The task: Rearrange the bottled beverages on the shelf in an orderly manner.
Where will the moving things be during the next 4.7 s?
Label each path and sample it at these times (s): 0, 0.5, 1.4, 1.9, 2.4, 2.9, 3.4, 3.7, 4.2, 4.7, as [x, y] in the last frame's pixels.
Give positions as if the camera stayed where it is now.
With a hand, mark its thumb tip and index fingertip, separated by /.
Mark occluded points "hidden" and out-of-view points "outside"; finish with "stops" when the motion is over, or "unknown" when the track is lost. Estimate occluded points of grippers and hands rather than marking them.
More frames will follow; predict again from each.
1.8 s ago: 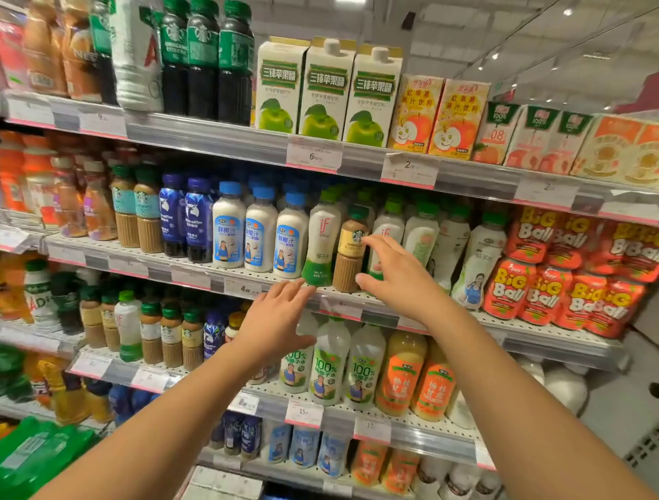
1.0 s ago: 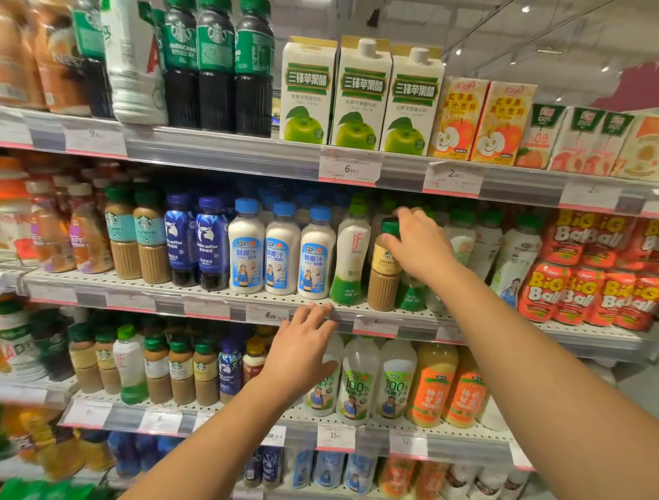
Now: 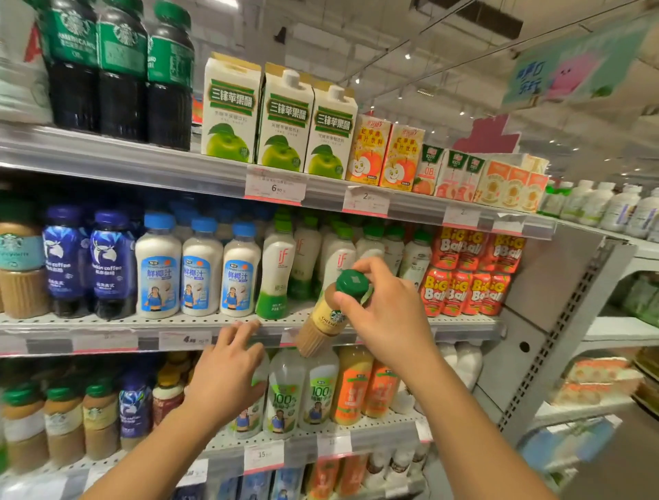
Starbucks latte bottle with yellow label: [329, 313] [344, 387] [171, 464] [71, 432] [38, 427] [17, 435] outside outside outside outside
left hand: [264, 392]/[252, 371] [259, 402]/[258, 383] outside outside outside outside outside outside outside outside
right hand: [332, 291]/[349, 273] [356, 361]/[371, 329] [182, 446]/[205, 412] [78, 425]/[91, 392] [40, 416]/[53, 386] [24, 419]/[38, 391] outside/[1, 393] outside outside outside

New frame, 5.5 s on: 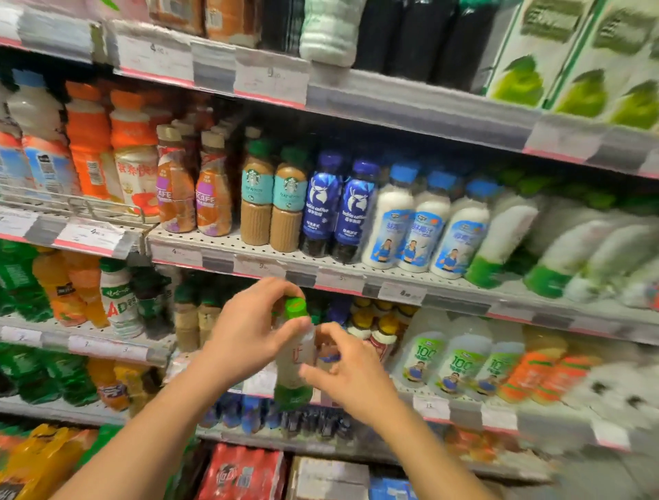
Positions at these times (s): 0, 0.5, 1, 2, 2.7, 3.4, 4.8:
white and green 'if' coconut water bottle: [295, 355] [502, 370] [593, 303] [553, 245] [540, 245] stops
left hand: [311, 321]/[303, 301] [542, 333]/[525, 305] [472, 330]/[452, 288] [448, 332]/[437, 292] [449, 339]/[438, 301] [458, 324]/[446, 286] [447, 313]/[445, 299]
right hand: [295, 370]/[308, 338] [488, 376]/[503, 354] [591, 309]/[608, 300] [545, 238]/[566, 234] [541, 232]/[580, 214] [533, 232]/[568, 215] [525, 338]/[510, 318]

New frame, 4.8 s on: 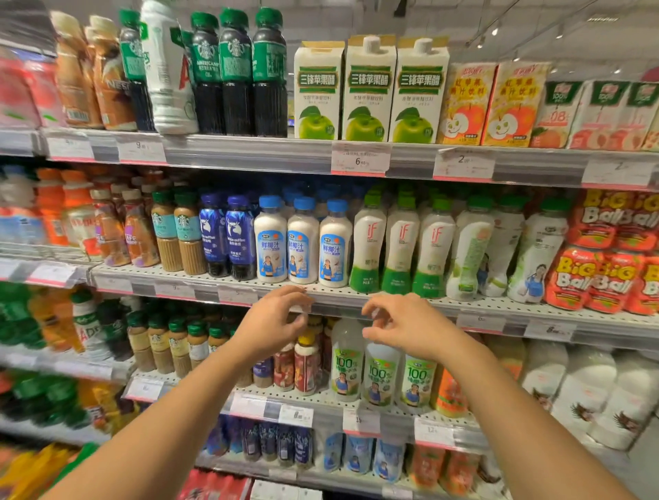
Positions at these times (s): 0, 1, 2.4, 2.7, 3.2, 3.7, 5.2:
white AD calcium milk bottle with green cap: [168, 67] [168, 67] [166, 60] [152, 56] [130, 71] [131, 259] [127, 345]
left hand: [306, 314]/[313, 303] [129, 293]/[138, 269] [144, 303]/[155, 270] [144, 305]/[155, 271] [135, 307]/[149, 272] [98, 350]/[119, 324] [61, 342]/[78, 325]
right hand: [362, 330]/[362, 314] [194, 294]/[199, 279] [138, 65]/[169, 14] [110, 59]/[161, 36] [93, 76]/[132, 42] [92, 264]/[120, 244] [87, 348]/[124, 325]

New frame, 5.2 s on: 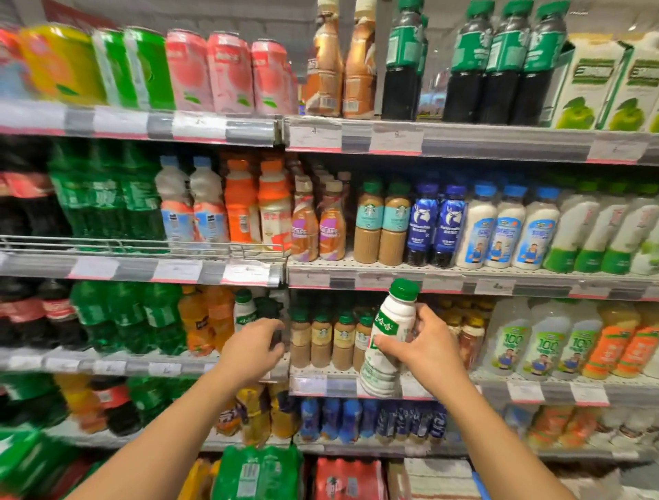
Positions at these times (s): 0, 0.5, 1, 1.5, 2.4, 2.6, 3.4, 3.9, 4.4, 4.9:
white AD calcium milk bottle with green cap: [389, 338] [360, 338] [339, 328] [292, 336] [268, 328] [268, 327] [270, 327] [267, 328] [267, 326] hidden
Starbucks black coffee bottle with green label: [269, 314] [271, 333] [273, 333] [241, 327] [181, 357] [182, 357] [198, 353] [199, 359] [207, 360] [278, 336]
left hand: [284, 343]/[285, 324] [271, 315]/[270, 309] [270, 316]/[277, 305] [240, 323]/[235, 302] [181, 348]/[176, 324] [182, 348]/[177, 325] [201, 342]/[197, 318] [203, 347]/[198, 324] [216, 345]/[210, 325] [292, 307]/[281, 297]
right hand: [374, 343]/[395, 318] [346, 345]/[367, 319] [326, 336]/[346, 306] [278, 344]/[293, 313] [260, 326]/[275, 309] [258, 322]/[275, 308] [264, 302]/[276, 302] [258, 300]/[279, 301] [268, 316]/[279, 304] [284, 342]/[285, 309]

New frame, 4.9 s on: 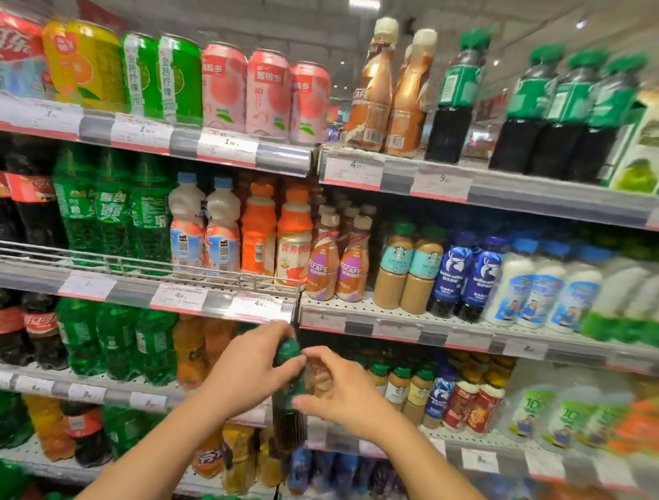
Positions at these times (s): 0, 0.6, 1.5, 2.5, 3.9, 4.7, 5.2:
Starbucks black coffee bottle with green label: [288, 394] [469, 301] [586, 89] [509, 98] [518, 100] [490, 116] [490, 116]
left hand: [307, 360]/[294, 345] [453, 255]/[443, 236] [457, 216]/[451, 187] [458, 220]/[450, 194] [519, 34]/[538, 10] [527, 82]/[526, 37] [523, 80]/[526, 28]
right hand: [294, 401]/[297, 359] [455, 293]/[464, 267] [577, 68]/[570, 67] [496, 74]/[517, 74] [580, 20]/[574, 16] [537, 57]/[529, 53] [577, 58]/[563, 65]

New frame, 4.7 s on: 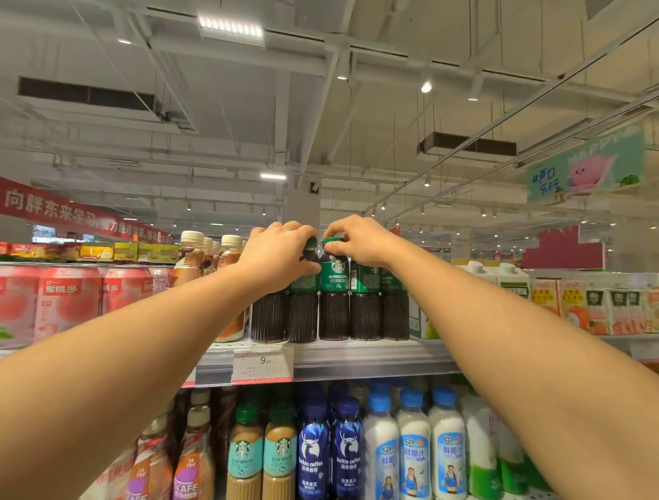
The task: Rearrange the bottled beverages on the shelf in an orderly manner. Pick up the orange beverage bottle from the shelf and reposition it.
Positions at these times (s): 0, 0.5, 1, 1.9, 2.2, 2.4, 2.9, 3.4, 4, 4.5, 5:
left hand: [321, 265]/[314, 233] [318, 264]/[312, 227] [315, 272]/[311, 236] [142, 492]/[133, 476] outside outside outside outside outside outside outside
right hand: [326, 245]/[325, 240] [356, 244]/[354, 246] [349, 250]/[350, 226] [218, 477]/[218, 447] outside outside outside outside outside outside outside

